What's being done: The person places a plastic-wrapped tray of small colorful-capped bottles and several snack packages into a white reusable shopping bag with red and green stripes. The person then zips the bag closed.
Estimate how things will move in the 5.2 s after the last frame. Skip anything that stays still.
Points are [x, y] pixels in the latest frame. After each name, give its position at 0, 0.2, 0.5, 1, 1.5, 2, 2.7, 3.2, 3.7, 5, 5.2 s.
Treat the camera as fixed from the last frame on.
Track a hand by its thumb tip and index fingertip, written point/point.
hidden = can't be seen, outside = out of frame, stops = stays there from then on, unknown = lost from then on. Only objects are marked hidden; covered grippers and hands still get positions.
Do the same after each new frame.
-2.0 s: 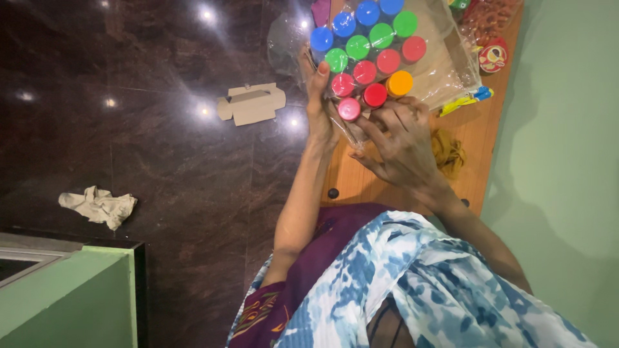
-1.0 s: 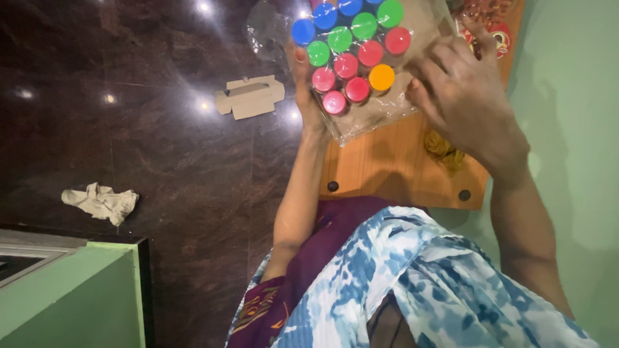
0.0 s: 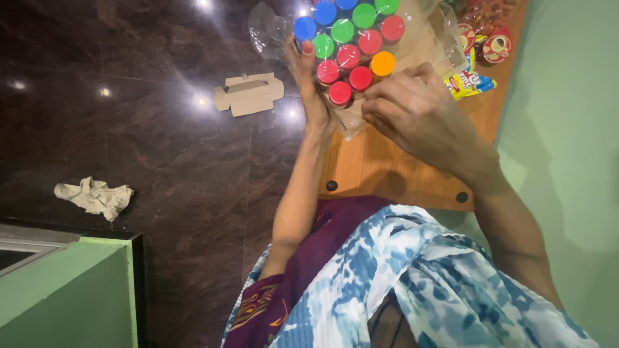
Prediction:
plastic-wrapped tray of colorful-capped bottles: [377, 43] [377, 42] [377, 40] [380, 45] [385, 50] [387, 51] [381, 53] [386, 56] [392, 63] [387, 55] [380, 52]
left hand: [306, 52]/[296, 28] [307, 49]/[301, 27] [308, 48]/[302, 28] [306, 54]/[302, 33] [302, 53]/[314, 31] [307, 53]/[317, 32] [301, 56]/[313, 33] [316, 59]/[295, 39] [316, 58]/[326, 39] [316, 52]/[327, 32] [303, 52]/[313, 35]
right hand: [366, 121]/[372, 112] [358, 122]/[361, 111] [361, 110]/[347, 101] [362, 112]/[351, 104] [446, 67]/[440, 55] [386, 87]/[403, 56] [418, 106]/[417, 84] [409, 89]/[414, 87] [482, 66]/[481, 63] [394, 100]/[409, 69] [513, 43]/[514, 34]

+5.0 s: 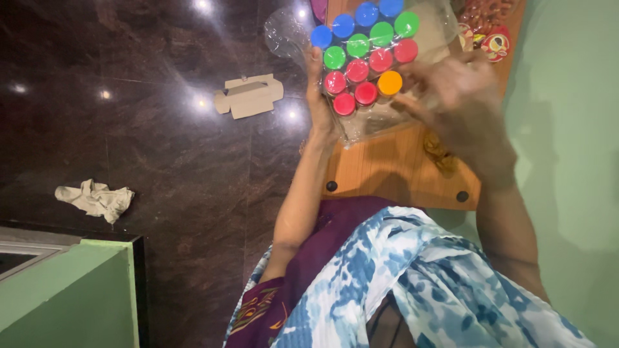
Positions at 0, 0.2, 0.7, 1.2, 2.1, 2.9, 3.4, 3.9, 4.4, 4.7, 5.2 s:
plastic-wrapped tray of colorful-capped bottles: [385, 58] [380, 53] [384, 63] [377, 67] [367, 91] [365, 84] [366, 78] [382, 67] stops
mustard-yellow cloth: [439, 151] [439, 151] [439, 151] [439, 151] [439, 151] [439, 151] [439, 151] [456, 118] [411, 124] [481, 121] [462, 127]
left hand: [314, 55]/[326, 35] [301, 56]/[312, 38] [285, 63]/[305, 45] [282, 63]/[305, 49] [318, 72]/[326, 60] [344, 75]/[331, 57] [338, 67]/[328, 54] [325, 67]/[312, 58] [373, 113]/[370, 98] [385, 160]/[392, 153] [349, 142]/[353, 132]
right hand: [392, 103]/[406, 72] [510, 46]/[510, 37] [425, 77]/[438, 34] [430, 77]/[436, 34] [394, 87]/[405, 69] [392, 85]/[402, 69] [400, 93]/[413, 75] [438, 132]/[460, 116] [397, 147]/[409, 125] [452, 133]/[471, 122] [355, 165]/[354, 144]

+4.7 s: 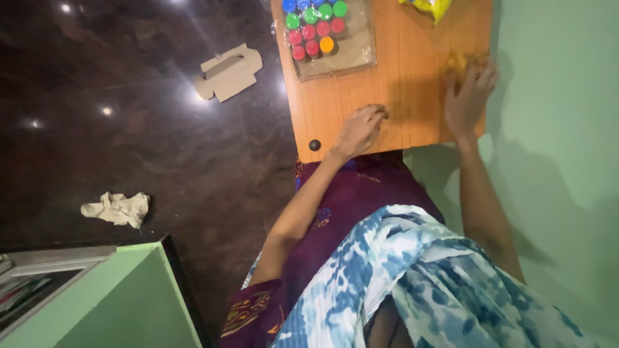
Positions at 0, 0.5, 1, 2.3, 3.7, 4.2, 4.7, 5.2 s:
plastic-wrapped tray of colorful-capped bottles: [329, 29] [329, 29] [329, 29] [367, 72] [420, 6] outside outside outside
mustard-yellow cloth: [462, 68] [443, 78] [417, 92] [445, 122] stops
left hand: [377, 125]/[384, 116] [335, 113]/[337, 102] [307, 63]/[265, 48] [337, 68]/[323, 47] [360, 28]/[350, 2] outside stops
right hand: [448, 79]/[468, 62] [348, 135]/[343, 114] [415, 99]/[415, 72] [404, 93]/[405, 72] [447, 41]/[442, 48] outside outside outside

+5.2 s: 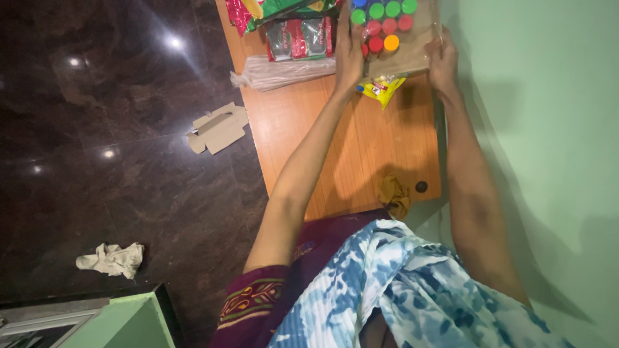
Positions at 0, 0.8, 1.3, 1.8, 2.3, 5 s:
plastic-wrapped tray of colorful-capped bottles: [392, 27] [387, 39] [394, 79] stops
mustard-yellow cloth: [394, 195] [394, 195] [394, 195] [385, 166] [436, 96] [433, 137]
left hand: [357, 21]/outside [354, 39]/[340, 16] [346, 37]/[331, 19] [315, 81]/[307, 71] [310, 86]/[312, 76] unknown
right hand: [431, 42]/[431, 24] [423, 49]/[434, 31] [448, 50]/[463, 31] [383, 183]/[389, 147] [441, 108]/[443, 82] outside

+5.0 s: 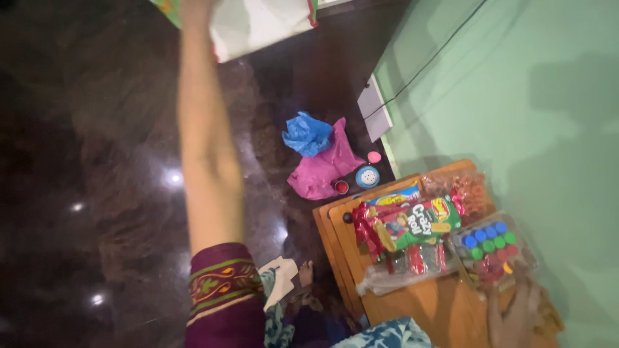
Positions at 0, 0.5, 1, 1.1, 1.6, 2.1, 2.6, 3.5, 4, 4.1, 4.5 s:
right hand: [491, 287]/[514, 265] outside/[470, 331] outside outside outside outside outside outside outside outside outside

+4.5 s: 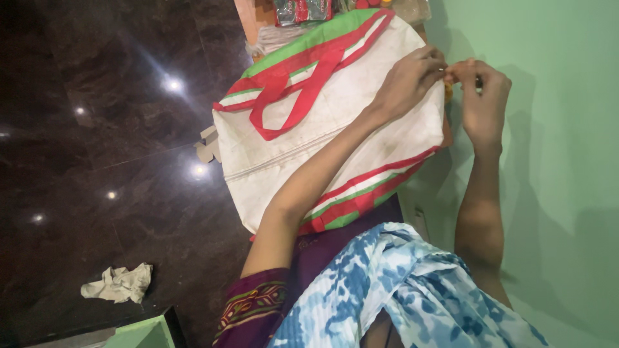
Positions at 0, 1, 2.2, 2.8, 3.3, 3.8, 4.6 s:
white shopping bag with red and green stripes: [329, 130] [350, 122] [359, 135] [359, 136] [366, 130] [359, 136] [372, 132]
left hand: [441, 75]/[444, 69] [339, 130]/[342, 124] [282, 164]/[281, 160] [286, 177]/[289, 169] [241, 175]/[246, 168] [245, 159]/[243, 146] [261, 98]/[255, 66]
right hand: [464, 61]/[453, 72] [459, 79]/[460, 78] [323, 162]/[323, 149] [309, 162]/[299, 146] [322, 124]/[319, 116] [306, 128]/[302, 115] [364, 172]/[369, 171]

